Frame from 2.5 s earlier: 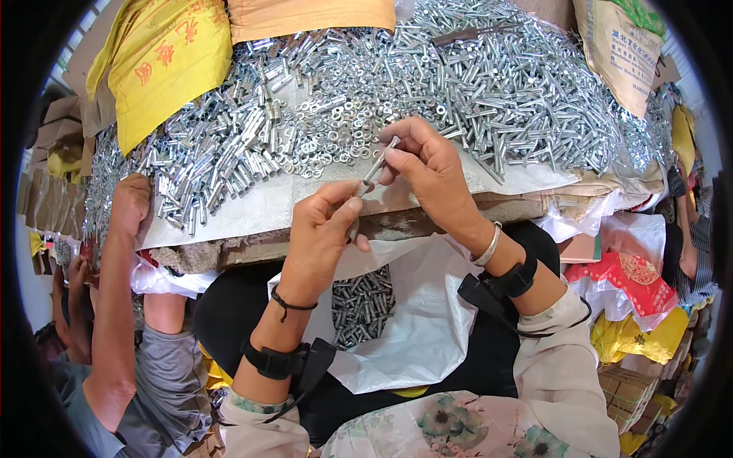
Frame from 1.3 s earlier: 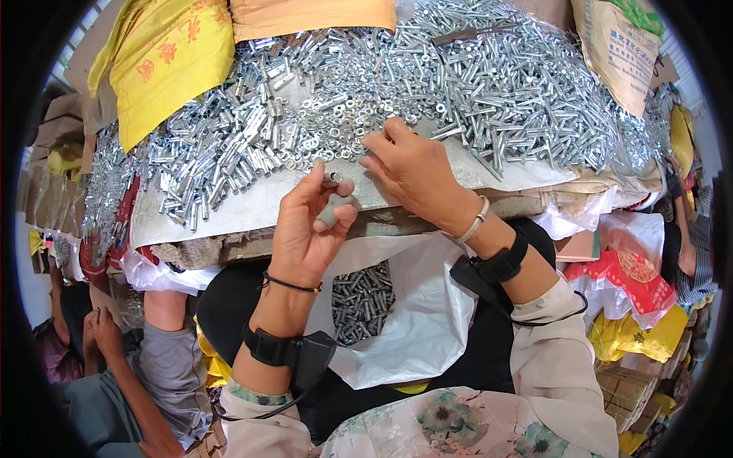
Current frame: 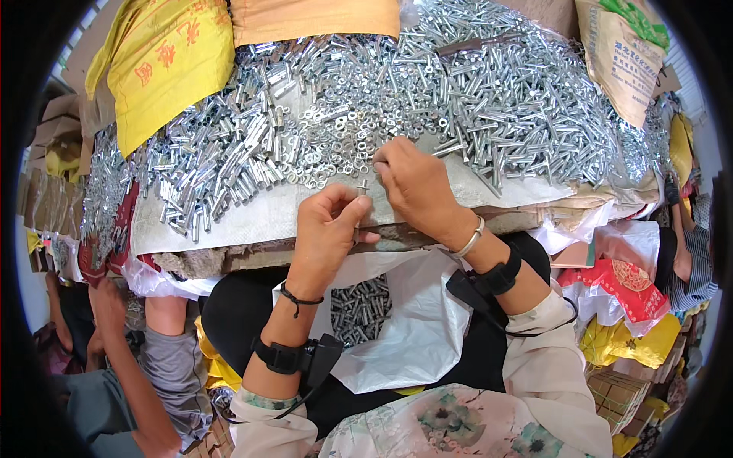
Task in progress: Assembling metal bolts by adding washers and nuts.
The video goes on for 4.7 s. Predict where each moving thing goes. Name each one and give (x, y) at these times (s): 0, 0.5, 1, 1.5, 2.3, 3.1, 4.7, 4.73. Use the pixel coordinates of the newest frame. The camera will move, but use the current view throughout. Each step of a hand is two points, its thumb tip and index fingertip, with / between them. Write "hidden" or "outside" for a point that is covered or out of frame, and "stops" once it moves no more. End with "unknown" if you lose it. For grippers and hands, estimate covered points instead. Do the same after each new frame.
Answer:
silver threaded bolt: (363, 192) (359, 191) (353, 192) (363, 198) (366, 218) (366, 214) hidden hidden
small flat washer: hidden hidden hidden (366, 189) (370, 209) (370, 208) hidden hidden
left hand: (367, 196)/(370, 204) (364, 194)/(368, 201) (359, 191)/(361, 200) (368, 200)/(371, 207) (368, 217)/(373, 220) (365, 217)/(370, 218) (261, 169)/(242, 176) (263, 167)/(245, 175)
right hand: (384, 172)/(384, 168) (379, 171)/(371, 160) (389, 161)/(391, 154) (378, 182)/(374, 177) (385, 198)/(371, 194) (382, 199)/(374, 194) (445, 154)/(446, 147) (445, 153)/(446, 146)

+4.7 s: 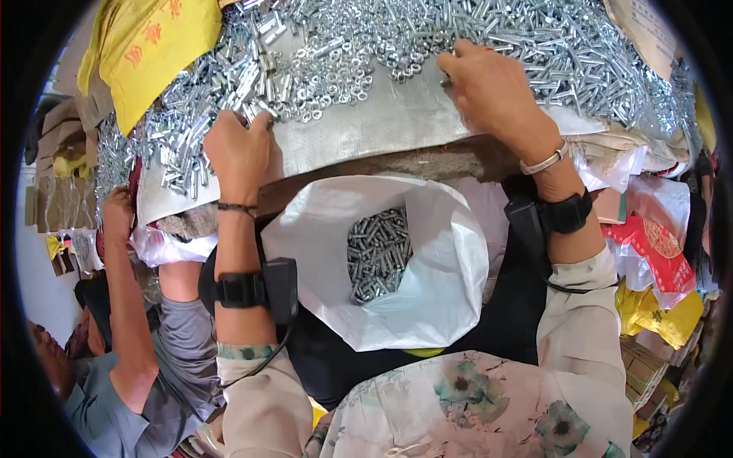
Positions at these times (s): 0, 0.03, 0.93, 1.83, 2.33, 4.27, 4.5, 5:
silver threaded bolt: hidden hidden (347, 133) (309, 147) (342, 147) (348, 149) stops
silver metal sleeve: hidden hidden (311, 132) (311, 149) (342, 168) stops
left hand: (258, 121)/(240, 132) (260, 120)/(243, 131) (308, 131)/(320, 133) (300, 137)/(319, 140) (345, 147)/(354, 155) (346, 142)/(352, 153) stops
right hand: (456, 87)/(456, 78) (456, 85)/(456, 77) (378, 133)/(373, 127) (336, 119)/(332, 111) (350, 127)/(348, 121) (362, 121)/(360, 117) (358, 124)/(354, 124) (362, 129)/(351, 129)

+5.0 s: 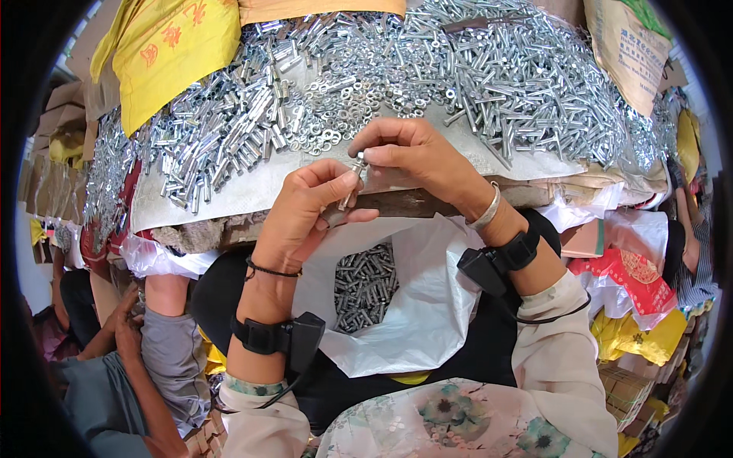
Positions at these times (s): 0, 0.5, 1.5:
silver metal sleeve: (348, 195) (360, 184) hidden
small hex nut: (362, 159) (370, 173) hidden
left hand: (353, 175)/(353, 181) (363, 184)/(363, 185) (279, 152)/(268, 152)
right hand: (371, 160)/(359, 158) (373, 164)/(371, 164) (453, 128)/(451, 119)

